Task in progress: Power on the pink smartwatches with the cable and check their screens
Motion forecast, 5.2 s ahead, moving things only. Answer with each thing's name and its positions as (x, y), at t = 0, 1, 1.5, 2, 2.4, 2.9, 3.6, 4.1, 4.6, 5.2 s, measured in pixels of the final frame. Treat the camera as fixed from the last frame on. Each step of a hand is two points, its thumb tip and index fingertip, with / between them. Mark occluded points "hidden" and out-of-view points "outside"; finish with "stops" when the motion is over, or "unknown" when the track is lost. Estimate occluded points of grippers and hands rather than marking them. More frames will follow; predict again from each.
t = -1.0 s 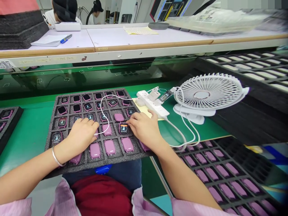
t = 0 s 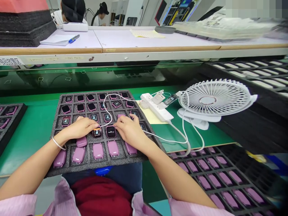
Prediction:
white charging cable: (107, 97) (106, 96) (106, 96) (106, 96) (106, 97) (107, 96) (107, 123) (108, 126) (105, 125) (105, 125)
white charging cable with USB tester: (186, 141) (183, 140) (183, 140) (183, 140) (182, 139) (186, 140) (198, 147) (205, 144) (202, 145) (206, 144)
left hand: (99, 125)/(94, 132) (99, 125)/(95, 132) (99, 125)/(95, 132) (99, 125)/(95, 133) (99, 125)/(95, 133) (97, 126)/(97, 130) (59, 158)/(61, 159) (62, 167)/(63, 153) (53, 153)/(60, 151) unknown
right hand: (116, 126)/(113, 128) (117, 130)/(113, 131) (120, 128)/(114, 128) (119, 127)/(113, 128) (118, 128)/(114, 128) (119, 122)/(120, 127) (155, 140)/(154, 141) (159, 149)/(155, 151) (157, 137)/(149, 139) (155, 135)/(151, 140)

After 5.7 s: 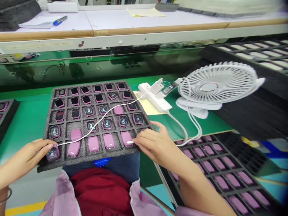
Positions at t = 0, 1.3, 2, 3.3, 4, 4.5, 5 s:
white charging cable: (101, 119) (106, 112) (101, 106) (101, 106) (101, 106) (100, 107) (102, 109)
white charging cable with USB tester: (198, 133) (191, 135) (182, 135) (179, 134) (171, 136) stops
left hand: (54, 146)/(57, 146) (74, 150)/(78, 148) (76, 149)/(81, 146) (73, 149)/(80, 146) (76, 148)/(81, 148) (77, 146)/(79, 144) (56, 140)/(59, 137)
right hand: (138, 140)/(134, 144) (134, 129)/(130, 133) (120, 142)/(114, 145) (117, 131)/(115, 135) (103, 140)/(101, 143) (102, 139)/(99, 141) (101, 138)/(100, 141)

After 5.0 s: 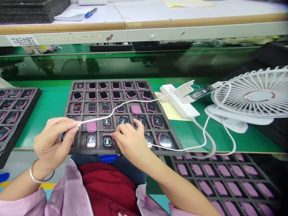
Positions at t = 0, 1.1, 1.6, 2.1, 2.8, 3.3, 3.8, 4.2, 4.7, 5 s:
white charging cable: (122, 105) (129, 99) (168, 156) (122, 85) (122, 82) stops
white charging cable with USB tester: (205, 143) (207, 142) (208, 113) (219, 142) (211, 140) stops
pink smartwatch: (91, 127) (91, 127) (91, 127) (91, 127) (90, 119) (109, 95) (108, 94) (110, 95) (110, 95) (108, 94)
pink smartwatch: (136, 109) (136, 109) (136, 109) (136, 109) (142, 99) (122, 93) (120, 94) (122, 94) (122, 97) (125, 95)
left hand: (77, 128)/(81, 126) (86, 120)/(87, 120) (115, 166)/(125, 171) (76, 91)/(76, 92) (91, 120)/(94, 118) (109, 95)/(111, 95) (112, 100)/(111, 95) (113, 101)/(112, 98) (111, 101)/(112, 101) (109, 99)/(109, 102)
right hand: (115, 134)/(113, 137) (115, 131)/(113, 137) (181, 135)/(177, 134) (162, 105)/(158, 102) (138, 102)/(136, 97) (122, 90)/(119, 92) (122, 94)/(115, 91) (123, 99)/(117, 90) (122, 105)/(116, 95) (126, 102)/(119, 91)

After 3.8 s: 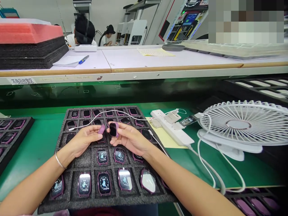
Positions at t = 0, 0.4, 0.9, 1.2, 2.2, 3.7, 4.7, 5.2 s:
pink smartwatch: (102, 130) (104, 132) (103, 133) (101, 133) (101, 134) (99, 133) (99, 134) (87, 129)
pink smartwatch: (113, 130) (115, 130) (114, 134) (117, 133) (117, 134) (115, 134) (116, 133) (123, 125)
left hand: (106, 136)/(106, 128) (106, 138)/(107, 132) (104, 140)/(106, 135) (103, 139)/(103, 137) (102, 140)/(104, 137) (102, 140)/(103, 137) (101, 141)/(103, 137) (91, 138)/(90, 128)
right hand: (115, 129)/(108, 123) (117, 135)/(111, 123) (116, 143)/(110, 129) (120, 141)/(112, 126) (119, 142)/(112, 126) (117, 141)/(111, 127) (117, 140)/(112, 126) (124, 131)/(119, 118)

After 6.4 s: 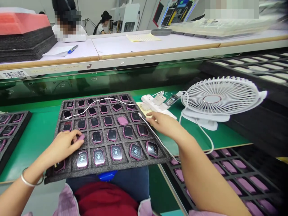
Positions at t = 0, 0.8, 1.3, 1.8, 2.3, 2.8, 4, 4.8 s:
white charging cable: (107, 98) (114, 97) (150, 153) stops
white charging cable with USB tester: (176, 160) (186, 160) (197, 149) (199, 150) (193, 150) stops
pink smartwatch: (81, 138) (81, 142) (81, 142) (82, 144) (76, 135) (79, 136) (75, 126) (80, 115)
pink smartwatch: (123, 121) (123, 121) (123, 121) (123, 121) (122, 120) (123, 118) (125, 123) (118, 111)
left hand: (84, 139)/(82, 137) (76, 110)/(75, 113) outside (94, 156)/(89, 143) (82, 133)/(78, 137) (83, 129)/(78, 138) (73, 128)/(78, 124) (86, 120)/(80, 111)
right hand: (146, 117)/(145, 116) (168, 125)/(165, 125) (165, 127)/(162, 128) (162, 124)/(158, 122) (121, 121)/(118, 121) (121, 114)/(119, 117) (124, 124)/(121, 123) (119, 115)/(113, 105)

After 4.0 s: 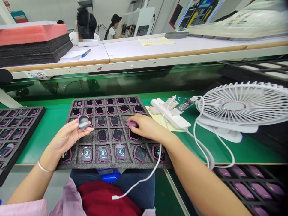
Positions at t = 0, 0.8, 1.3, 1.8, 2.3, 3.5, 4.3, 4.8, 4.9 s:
pink smartwatch: (83, 122) (88, 113) (94, 117) (95, 119) stops
pink smartwatch: (132, 124) (126, 111) (123, 117) (122, 118) stops
left hand: (82, 122)/(87, 120) (94, 117)/(89, 108) (97, 119)/(96, 111) (96, 119)/(97, 112) (95, 119)/(96, 112) (96, 119)/(97, 114) stops
right hand: (131, 125)/(128, 124) (126, 114)/(121, 105) (125, 118)/(118, 109) (125, 119)/(118, 111) (124, 120)/(117, 112) stops

